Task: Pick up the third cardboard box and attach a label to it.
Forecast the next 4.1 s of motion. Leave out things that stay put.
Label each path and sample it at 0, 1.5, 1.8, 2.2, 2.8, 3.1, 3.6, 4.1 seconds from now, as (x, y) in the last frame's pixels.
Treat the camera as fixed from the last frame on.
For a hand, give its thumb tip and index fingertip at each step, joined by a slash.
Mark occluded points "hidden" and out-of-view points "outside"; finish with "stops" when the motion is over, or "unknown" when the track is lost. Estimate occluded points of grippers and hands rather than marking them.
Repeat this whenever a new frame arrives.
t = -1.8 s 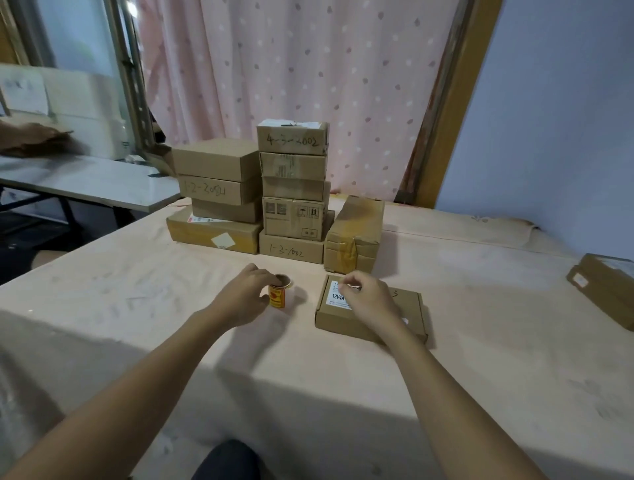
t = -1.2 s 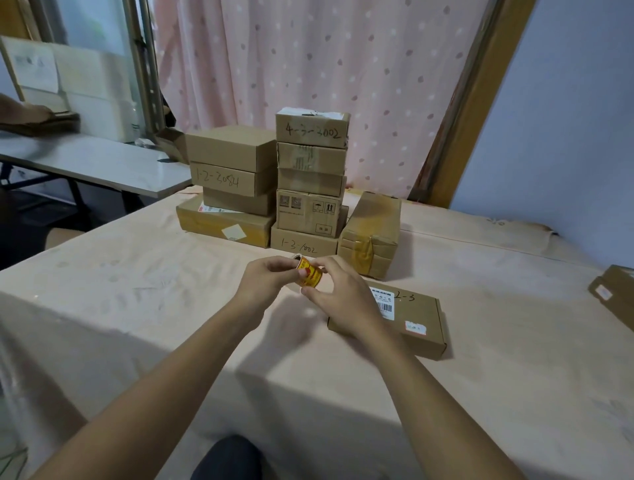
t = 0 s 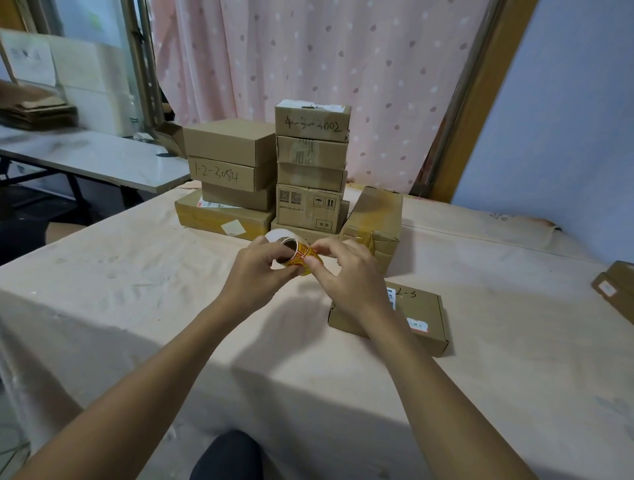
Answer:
roll of yellow fragile labels: (296, 253) (278, 285) (275, 280) stops
flat cardboard box with barcode label: (393, 317) (393, 317) (393, 317) (393, 317) (393, 317) (393, 317) (395, 312) (509, 317)
yellow fragile sticker: (303, 254) (354, 280) (377, 287) (434, 314) (444, 320) (443, 322) (439, 322) (574, 337)
left hand: (302, 267)/(301, 255) (290, 282)/(287, 275) (347, 277)/(346, 277) (406, 310)/(406, 307) (420, 320)/(419, 316) (415, 316)/(416, 312) (344, 287)/(340, 294) (442, 301)/(455, 293)
right hand: (308, 258)/(313, 251) (365, 269)/(362, 268) (386, 279)/(383, 273) (429, 305)/(431, 303) (435, 315)/(437, 308) (435, 315)/(438, 312) (440, 312)/(443, 314) (545, 334)/(563, 326)

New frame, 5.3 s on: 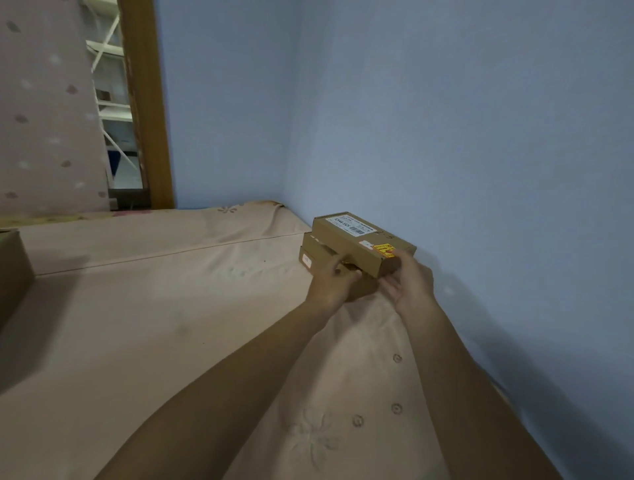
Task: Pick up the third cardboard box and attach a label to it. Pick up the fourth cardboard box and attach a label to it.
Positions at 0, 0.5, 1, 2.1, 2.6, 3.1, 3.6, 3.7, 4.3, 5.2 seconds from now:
flat cardboard box with barcode label: (361, 242) (347, 243) (337, 247) stops
long cardboard box with yellow tape: (12, 272) (12, 272) (12, 272) outside outside (58, 291) (90, 308) (91, 305) (86, 308) outside
yellow fragile sticker: (385, 250) (364, 249) stops
left hand: (359, 270)/(354, 252) (349, 290)/(347, 272) (319, 298)/(315, 286) outside outside outside outside outside outside outside
right hand: (389, 250)/(392, 254) (375, 242)/(380, 253) (354, 277)/(351, 287) outside outside outside (9, 379)/(23, 413) (2, 384)/(8, 410) (94, 416)/(63, 408) outside

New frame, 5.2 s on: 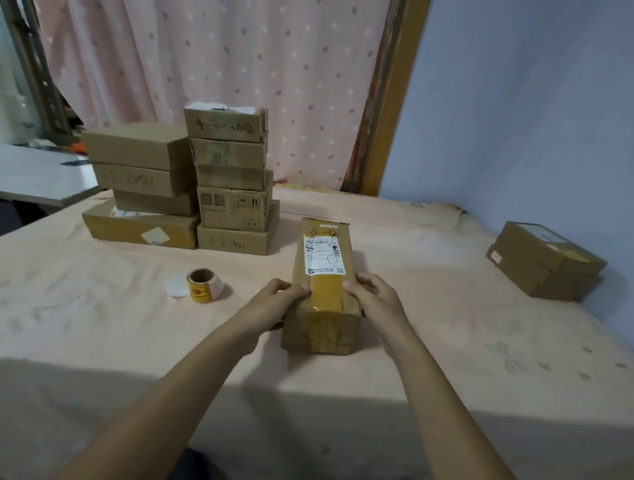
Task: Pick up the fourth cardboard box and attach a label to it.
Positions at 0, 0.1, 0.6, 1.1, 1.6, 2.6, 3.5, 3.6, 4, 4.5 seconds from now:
roll of yellow fragile labels: (203, 285) (203, 285) (203, 286) (205, 282) (257, 248) (247, 245) (240, 295) stops
yellow fragile sticker: hidden hidden hidden hidden (236, 236) (239, 235) (340, 261) (337, 270) (337, 277) (340, 279)
left hand: (309, 285)/(302, 292) (307, 288)/(299, 295) (188, 285)/(200, 277) (199, 287)/(201, 282) (243, 248)/(250, 241) (243, 256)/(243, 245) (226, 303)/(234, 294) (226, 303)/(234, 293) (242, 299)/(248, 290) (329, 288)/(331, 283)
right hand: (344, 280)/(350, 277) (346, 283)/(351, 280) (326, 256)/(328, 254) (266, 267)/(267, 262) (254, 266)/(259, 233) (277, 245)/(278, 240) (351, 258)/(351, 255) (346, 269)/(348, 261) (340, 277)/(342, 268) (342, 280)/(342, 276)

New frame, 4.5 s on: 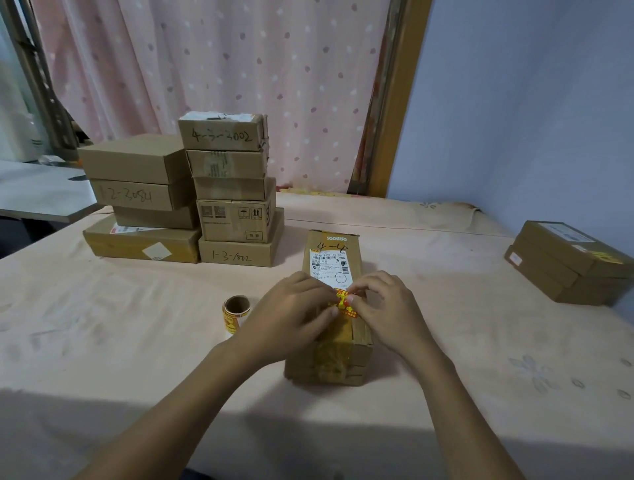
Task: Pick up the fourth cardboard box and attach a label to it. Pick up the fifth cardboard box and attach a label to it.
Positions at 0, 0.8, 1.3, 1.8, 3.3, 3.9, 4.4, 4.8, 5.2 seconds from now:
long cardboard box with yellow tape: (331, 307) (350, 304) (525, 293) outside outside (578, 189) stops
small cardboard box marked 4-3-2002 and 2-3: (223, 132) (223, 132) (223, 132) (223, 132) (223, 132) (223, 132) (223, 132) (236, 138) (239, 142)
yellow fragile sticker: (346, 303) (386, 301) (630, 295) outside outside outside hidden hidden hidden
left hand: (336, 308)/(338, 300) (327, 290)/(320, 287) (498, 309)/(482, 277) outside/(610, 215) (603, 252)/(588, 234) (456, 217)/(441, 197) (222, 150)/(206, 137) (181, 103)/(162, 105) (192, 93)/(186, 106)
right hand: (350, 295)/(350, 290) (384, 319)/(383, 308) (552, 323)/(556, 293) outside outside (502, 201)/(508, 188) (286, 153)/(301, 137) (237, 126)/(264, 127) (244, 92)/(249, 115)

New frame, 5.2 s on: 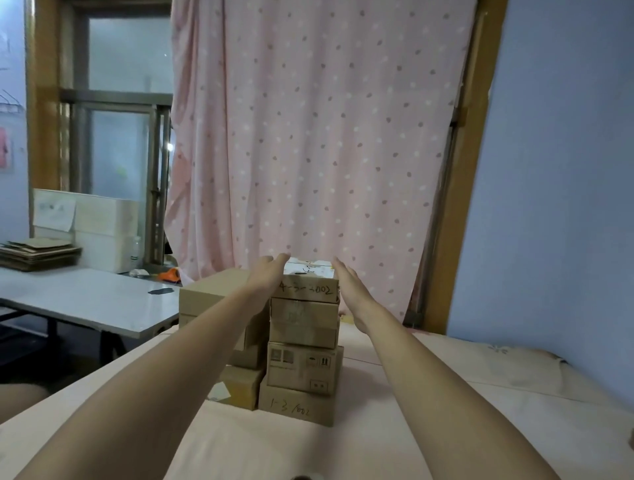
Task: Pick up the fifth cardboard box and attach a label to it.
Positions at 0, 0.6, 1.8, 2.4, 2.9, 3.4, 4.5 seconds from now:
small cardboard box marked 4-3-2002 and 2-3: (308, 281) (310, 281) (408, 355) (401, 445) (385, 410) (396, 404) outside
small taped cardboard box with white label: (304, 313) (306, 314) (423, 415) outside (408, 467) stops
left hand: (285, 253)/(276, 259) (290, 262)/(289, 266) (395, 351)/(388, 336) (386, 435)/(382, 423) (371, 399)/(366, 397) (381, 393)/(363, 382) outside
right hand: (331, 256)/(328, 269) (327, 264)/(329, 271) (451, 362)/(454, 349) (430, 454)/(438, 443) (406, 412)/(408, 406) (421, 406)/(424, 393) outside

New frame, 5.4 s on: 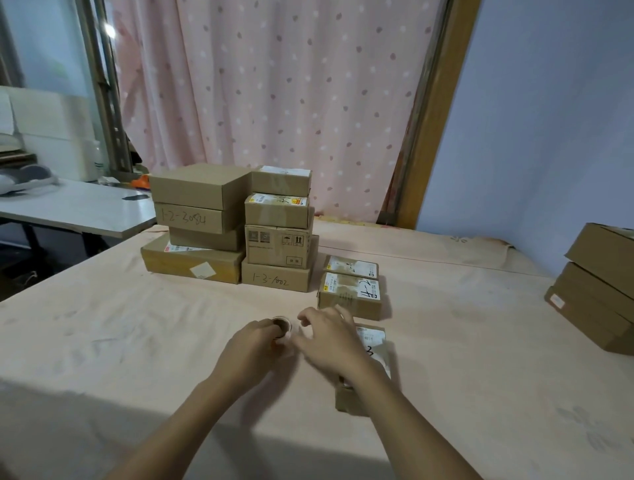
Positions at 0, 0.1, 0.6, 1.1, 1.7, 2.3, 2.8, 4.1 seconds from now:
roll of yellow fragile labels: (282, 331) (276, 323) (273, 310) (278, 305) (297, 332) (281, 310) (271, 305) (261, 303)
yellow fragile sticker: hidden hidden hidden hidden (300, 332) (285, 310) (278, 305) (300, 301)
left hand: (284, 346)/(273, 347) (275, 345)/(269, 344) (267, 321)/(267, 308) (281, 332)/(281, 316) (289, 333)/(294, 332) (275, 327)/(281, 310) (272, 319)/(266, 308) (260, 318)/(257, 316)
right hand: (289, 325)/(299, 318) (297, 312)/(304, 309) (294, 296)/(296, 292) (316, 286)/(324, 277) (335, 276)/(333, 275) (287, 305)/(285, 294) (268, 316)/(275, 286) (314, 300)/(312, 301)

